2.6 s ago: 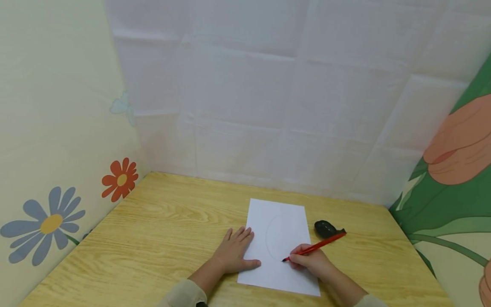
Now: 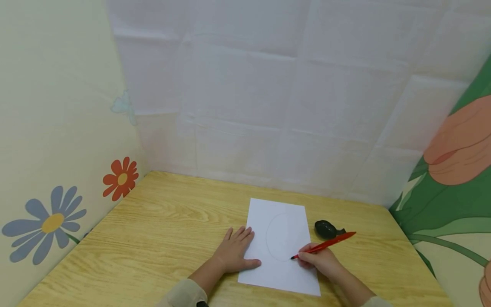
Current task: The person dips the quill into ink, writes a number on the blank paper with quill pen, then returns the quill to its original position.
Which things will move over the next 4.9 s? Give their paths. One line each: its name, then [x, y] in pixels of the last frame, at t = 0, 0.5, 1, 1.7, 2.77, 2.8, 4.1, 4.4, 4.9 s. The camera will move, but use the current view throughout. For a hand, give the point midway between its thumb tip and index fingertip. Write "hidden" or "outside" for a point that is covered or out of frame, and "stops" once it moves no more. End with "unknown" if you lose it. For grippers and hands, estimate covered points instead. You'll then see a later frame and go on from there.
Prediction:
red feather quill pen: [325, 245] [326, 243] [327, 241] [327, 239] [326, 235] [326, 235] [323, 230] stops
right hand: [290, 255] [291, 253] [292, 251] [293, 247] [293, 242] [293, 242] [290, 236] stops

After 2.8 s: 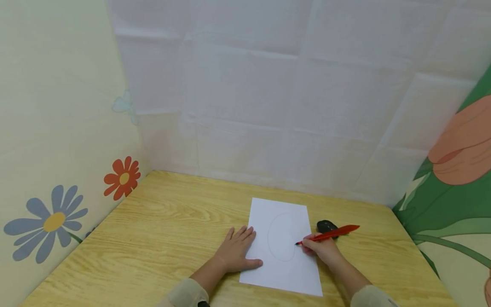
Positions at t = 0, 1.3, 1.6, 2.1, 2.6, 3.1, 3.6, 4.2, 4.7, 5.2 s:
red feather quill pen: [328, 235] [326, 230] [324, 229] [323, 227] [321, 226] [319, 225] [317, 224] [314, 222] [312, 221] [310, 220]
right hand: [295, 242] [292, 236] [291, 234] [290, 233] [289, 232] [288, 231] [286, 230] [284, 228] stops

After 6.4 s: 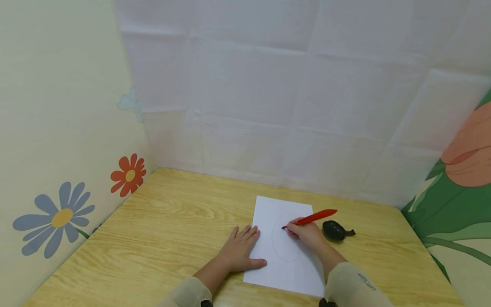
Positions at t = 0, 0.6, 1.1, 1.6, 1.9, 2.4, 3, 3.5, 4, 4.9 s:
red feather quill pen: [310, 218] [308, 219] [306, 219] [305, 219] [304, 220] [303, 220] [303, 221] [305, 220] [313, 222] [329, 226]
right hand: [280, 226] [278, 225] [276, 225] [274, 226] [273, 226] [272, 227] [272, 228] [274, 226] [281, 225] [294, 225]

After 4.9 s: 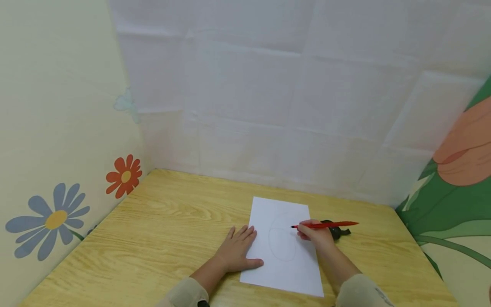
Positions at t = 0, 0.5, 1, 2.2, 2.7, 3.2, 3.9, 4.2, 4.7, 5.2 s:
red feather quill pen: [325, 225] [330, 228] [340, 229] [365, 240] [368, 243] [366, 244] [358, 249] [337, 243] [347, 253] [355, 258]
right hand: [290, 225] [295, 228] [303, 227] [327, 229] [331, 229] [331, 230] [337, 228] [341, 229] stops

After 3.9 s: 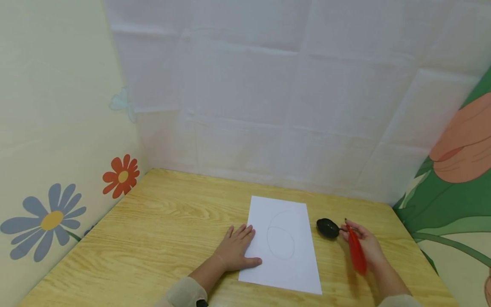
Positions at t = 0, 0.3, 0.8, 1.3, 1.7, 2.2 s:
red feather quill pen: [355, 246] [335, 241] [345, 251] [353, 256] [355, 258] hidden

